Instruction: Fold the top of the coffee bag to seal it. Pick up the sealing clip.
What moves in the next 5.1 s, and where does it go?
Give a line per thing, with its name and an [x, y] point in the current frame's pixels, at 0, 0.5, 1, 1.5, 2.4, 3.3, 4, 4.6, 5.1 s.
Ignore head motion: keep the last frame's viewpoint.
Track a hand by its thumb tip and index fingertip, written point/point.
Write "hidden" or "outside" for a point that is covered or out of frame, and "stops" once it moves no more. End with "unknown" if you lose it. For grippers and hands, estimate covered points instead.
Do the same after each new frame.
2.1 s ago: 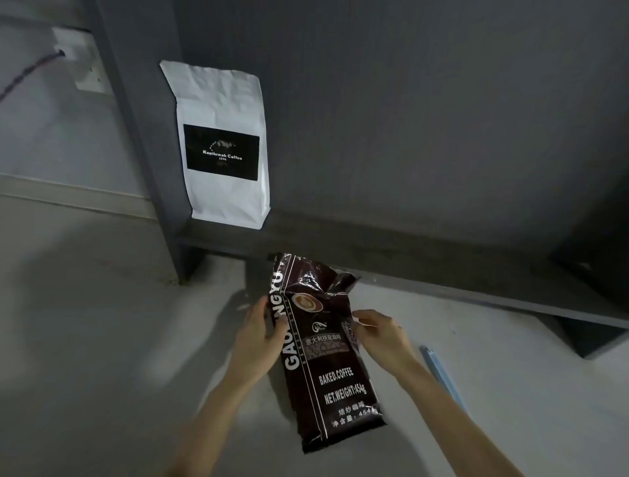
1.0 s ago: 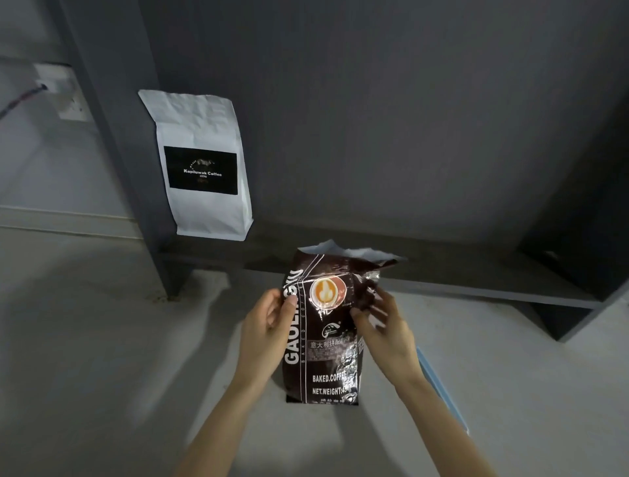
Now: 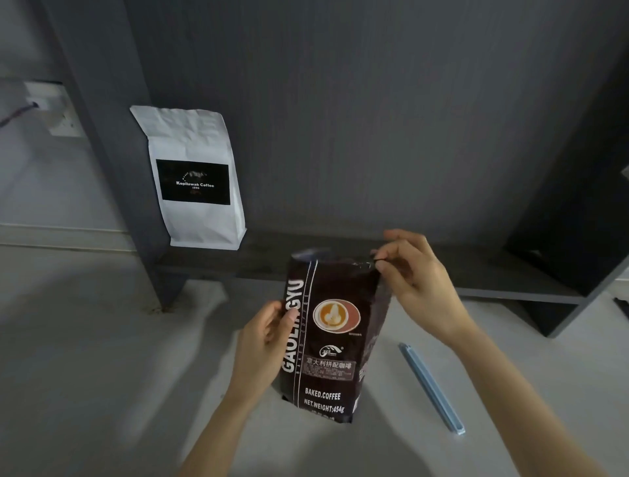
dark brown coffee bag: [331, 334] [332, 332] [339, 329] [341, 329] [332, 350] [332, 354] stops
light blue sealing clip: [432, 388] [432, 388] [432, 388] [432, 388] [432, 388] [432, 388] [432, 388] [432, 388] [424, 376]
left hand: [295, 310]/[300, 315] [300, 315]/[305, 314] [301, 315]/[307, 304] [304, 287]/[302, 266] [293, 300]/[308, 301] [312, 330]/[311, 306] [307, 327]/[304, 320] stops
right hand: [377, 263]/[373, 264] [365, 291]/[399, 243] [372, 295]/[378, 285] [379, 298]/[380, 297] [386, 317]/[371, 315] [360, 346]/[368, 317] [361, 337]/[361, 321] [429, 390]/[432, 364] [432, 392]/[425, 372]

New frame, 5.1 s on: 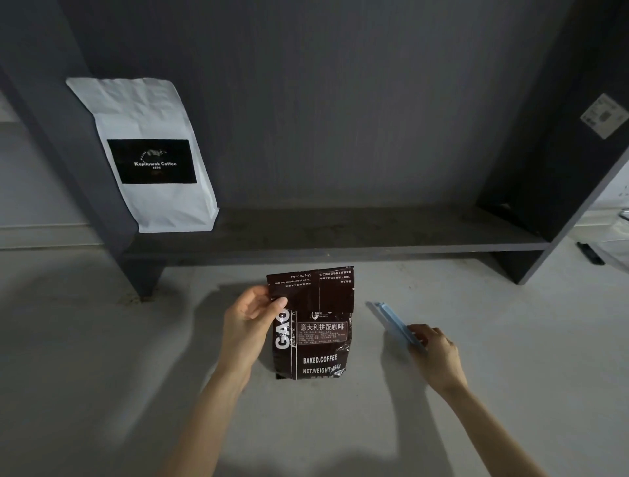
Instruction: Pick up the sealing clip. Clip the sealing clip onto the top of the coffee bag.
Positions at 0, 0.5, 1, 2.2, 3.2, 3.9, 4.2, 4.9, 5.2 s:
light blue sealing clip: [405, 330] [371, 270] [350, 265] [353, 275] [359, 275] [324, 276] [305, 289] [296, 288] [297, 286]
left hand: [286, 298]/[283, 290] [287, 301]/[284, 291] [303, 289]/[290, 260] [298, 252]/[311, 260] [297, 257]/[305, 253] [291, 290]/[290, 268] [289, 300]/[289, 284] [290, 300]/[289, 283] [288, 300]/[271, 263]
right hand: [415, 346]/[407, 329] [381, 287]/[375, 264] [366, 283]/[350, 266] [359, 291]/[351, 272] [396, 300]/[390, 280] [370, 285]/[361, 261] [358, 282]/[345, 262] [351, 281]/[345, 267] [354, 283]/[350, 270]

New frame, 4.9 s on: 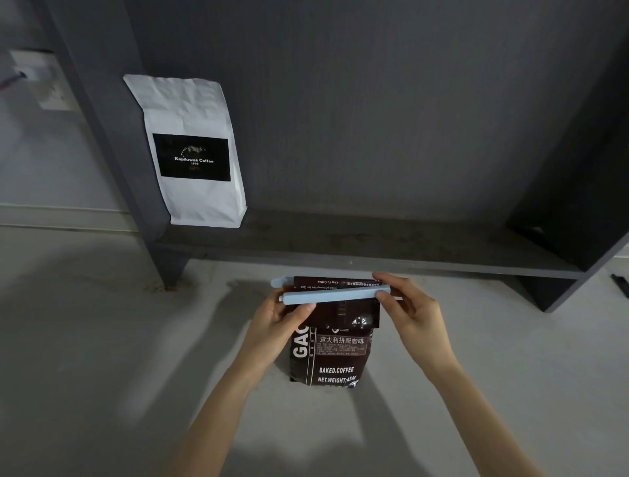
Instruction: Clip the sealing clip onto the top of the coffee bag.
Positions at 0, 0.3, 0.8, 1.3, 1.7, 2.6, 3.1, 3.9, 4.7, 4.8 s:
left hand: [314, 304]/[313, 287] [313, 304]/[298, 265] [306, 297]/[306, 275] [299, 294]/[303, 275] [296, 294]/[304, 280] [303, 294]/[306, 279] [300, 294]/[306, 279] [303, 292]/[305, 283] [298, 291]/[301, 280] [297, 291]/[300, 279]
right hand: [376, 291]/[372, 276] [379, 294]/[377, 280] [385, 296]/[381, 280] [378, 297]/[378, 281] [381, 298]/[379, 284] [323, 292]/[330, 268] [316, 289]/[320, 277] [321, 282]/[322, 272] [311, 287]/[315, 276] [309, 287]/[312, 275]

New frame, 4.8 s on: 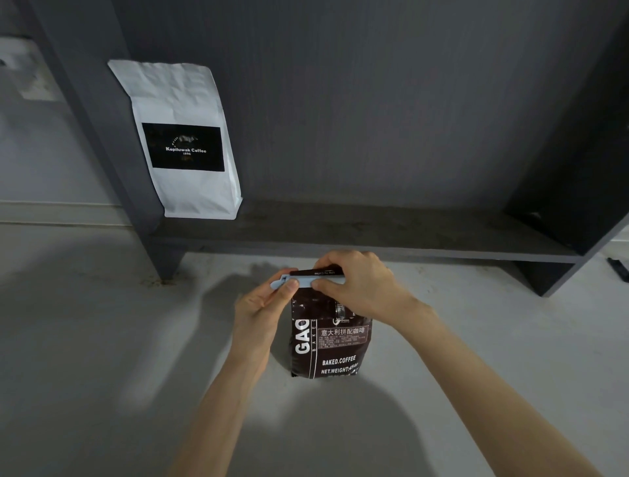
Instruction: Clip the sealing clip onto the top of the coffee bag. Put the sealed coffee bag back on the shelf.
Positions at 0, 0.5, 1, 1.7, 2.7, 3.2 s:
dark brown coffee bag: [331, 325] [331, 325] [330, 326] [331, 318] [309, 259] [280, 158]
light blue sealing clip: [332, 281] [334, 281] [336, 282] [331, 272] [306, 205] [277, 103]
left hand: [296, 281]/[299, 270] [295, 288]/[303, 272] [296, 284]/[306, 272] [304, 307]/[300, 272] [297, 287]/[293, 264] [254, 180]/[252, 155]
right hand: [308, 277]/[311, 265] [299, 284]/[307, 273] [300, 275]/[308, 266] [372, 304]/[384, 274] [342, 266]/[336, 249] [306, 161]/[303, 149]

